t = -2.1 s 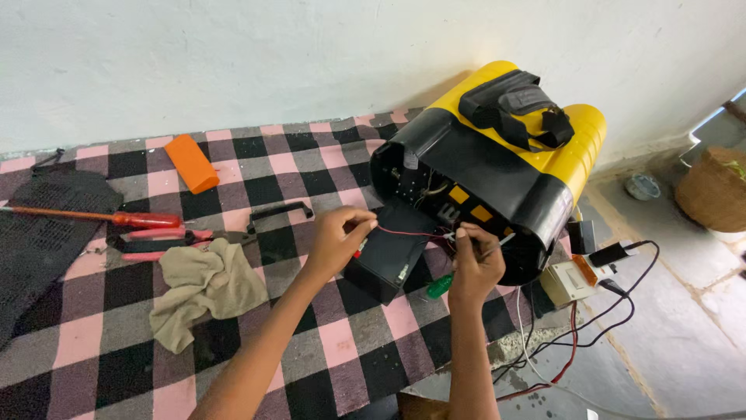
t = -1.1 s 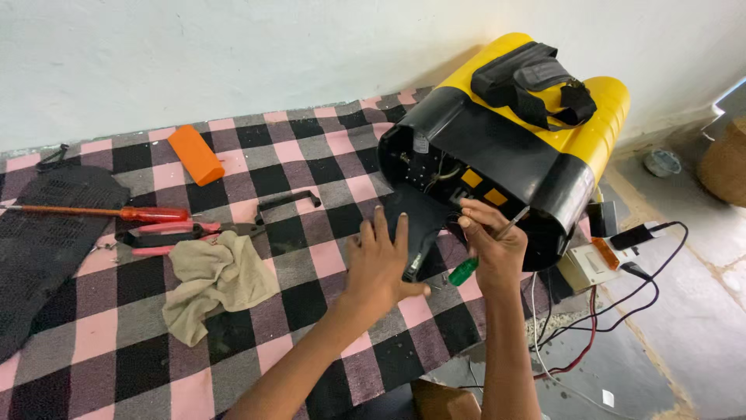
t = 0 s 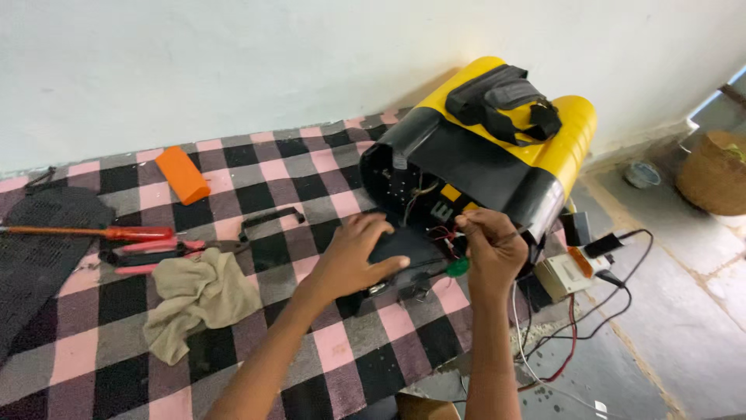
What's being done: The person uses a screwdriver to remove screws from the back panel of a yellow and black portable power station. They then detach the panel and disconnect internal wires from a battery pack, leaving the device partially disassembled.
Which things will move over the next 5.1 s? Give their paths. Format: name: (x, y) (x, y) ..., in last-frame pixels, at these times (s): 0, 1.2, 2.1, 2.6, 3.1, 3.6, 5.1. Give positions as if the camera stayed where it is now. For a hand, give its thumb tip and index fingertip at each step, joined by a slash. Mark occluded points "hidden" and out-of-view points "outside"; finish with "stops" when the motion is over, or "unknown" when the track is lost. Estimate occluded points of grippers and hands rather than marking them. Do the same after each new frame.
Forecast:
green-handled screwdriver: (480, 253) (492, 299) (491, 287) (500, 276) (505, 281) (503, 287) (451, 293)
thin red internal wires: (446, 236) (449, 239) (448, 235) (450, 235) (450, 238) (467, 242) (450, 231)
left hand: (403, 267)/(389, 233) (421, 195)/(424, 191) (411, 195)/(424, 190) (419, 209)/(423, 205) (427, 223)/(421, 221) (459, 236)/(462, 232) (449, 194)/(438, 193)
right hand: (462, 219)/(468, 220) (467, 303)/(474, 298) (478, 289)/(487, 285) (497, 283)/(501, 276) (501, 287)/(505, 280) (494, 289)/(500, 281) (445, 261)/(446, 258)

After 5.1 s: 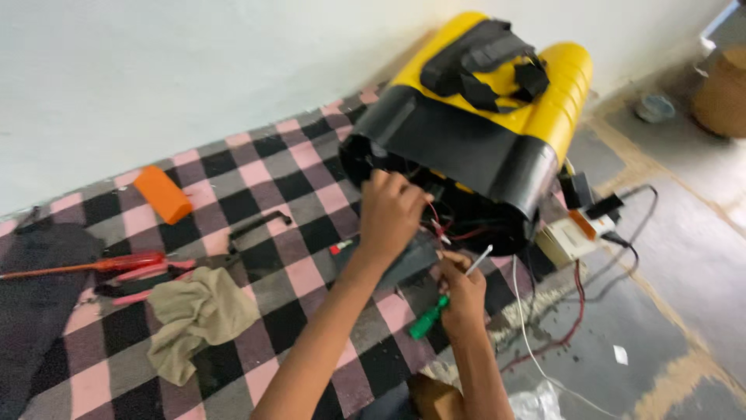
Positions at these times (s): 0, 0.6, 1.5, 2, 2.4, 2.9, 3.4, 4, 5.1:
green-handled screwdriver: (450, 293) (416, 278) (415, 298) (424, 296) stops
thin red internal wires: (439, 231) (441, 238) (443, 244) (453, 244) (449, 243) stops
left hand: (430, 196)/(418, 196) (417, 183)/(410, 194) (489, 196)/(499, 179) (492, 207)/(500, 199) (498, 206)/(509, 189) (501, 207)/(523, 188) (498, 205)/(523, 188) (496, 216)/(498, 199) (461, 229)/(471, 198)
right hand: (441, 259)/(441, 255) (395, 267)/(398, 265) (395, 277)/(401, 275) (403, 277)/(409, 274) (401, 277)/(408, 274) stops

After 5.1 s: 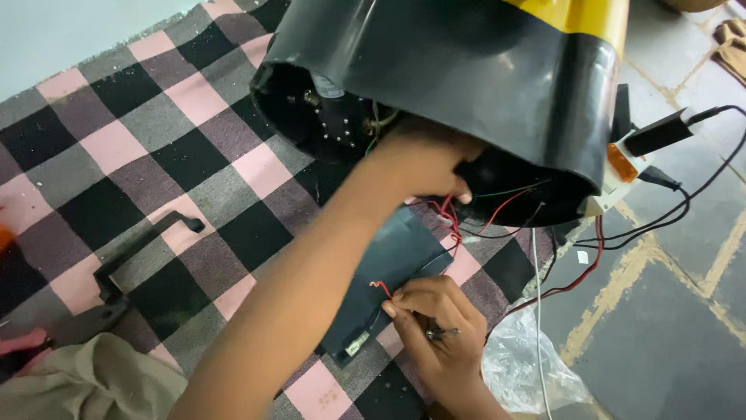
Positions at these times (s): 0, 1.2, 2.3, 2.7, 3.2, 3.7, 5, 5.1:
green-handled screwdriver: (438, 333) (435, 333) (438, 336) (437, 333) (430, 339) hidden (435, 350) (432, 347)
left hand: (462, 199)/(472, 150) (538, 217)/(483, 192) (517, 193)/(517, 185) (537, 172)/(518, 173) (513, 154)/(518, 142) (518, 131)/(514, 126) (498, 149)/(501, 125) (499, 150)/(500, 127)
right hand: (388, 307)/(400, 302) (389, 306)/(401, 302) (390, 307)/(401, 301) (389, 305)/(400, 299) (393, 313)/(407, 312) (409, 315)/(423, 313) (386, 314)/(397, 305) (388, 314)/(397, 302)

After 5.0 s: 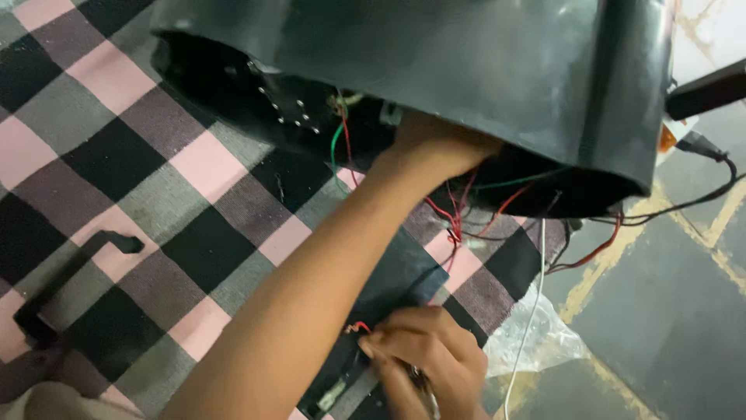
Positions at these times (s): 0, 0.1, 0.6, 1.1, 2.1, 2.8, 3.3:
green-handled screwdriver: (424, 390) (421, 385) (423, 376) (421, 364) (415, 362) (406, 365) (409, 358)
thin red internal wires: (455, 231) (452, 232) (449, 233) (454, 242) (449, 247) (464, 264) (488, 284)
left hand: (500, 121)/(505, 90) (501, 123)/(503, 93) (499, 137)/(494, 110) (480, 156)/(482, 137) (415, 137)/(414, 113) (452, 222)/(459, 209) (469, 315)/(477, 287)
right hand: (367, 343)/(379, 336) (370, 343)/(378, 334) (373, 347)/(383, 342) (386, 354)/(389, 348) (376, 354)/(392, 350) (381, 355)/(389, 344) (386, 347)/(390, 335)

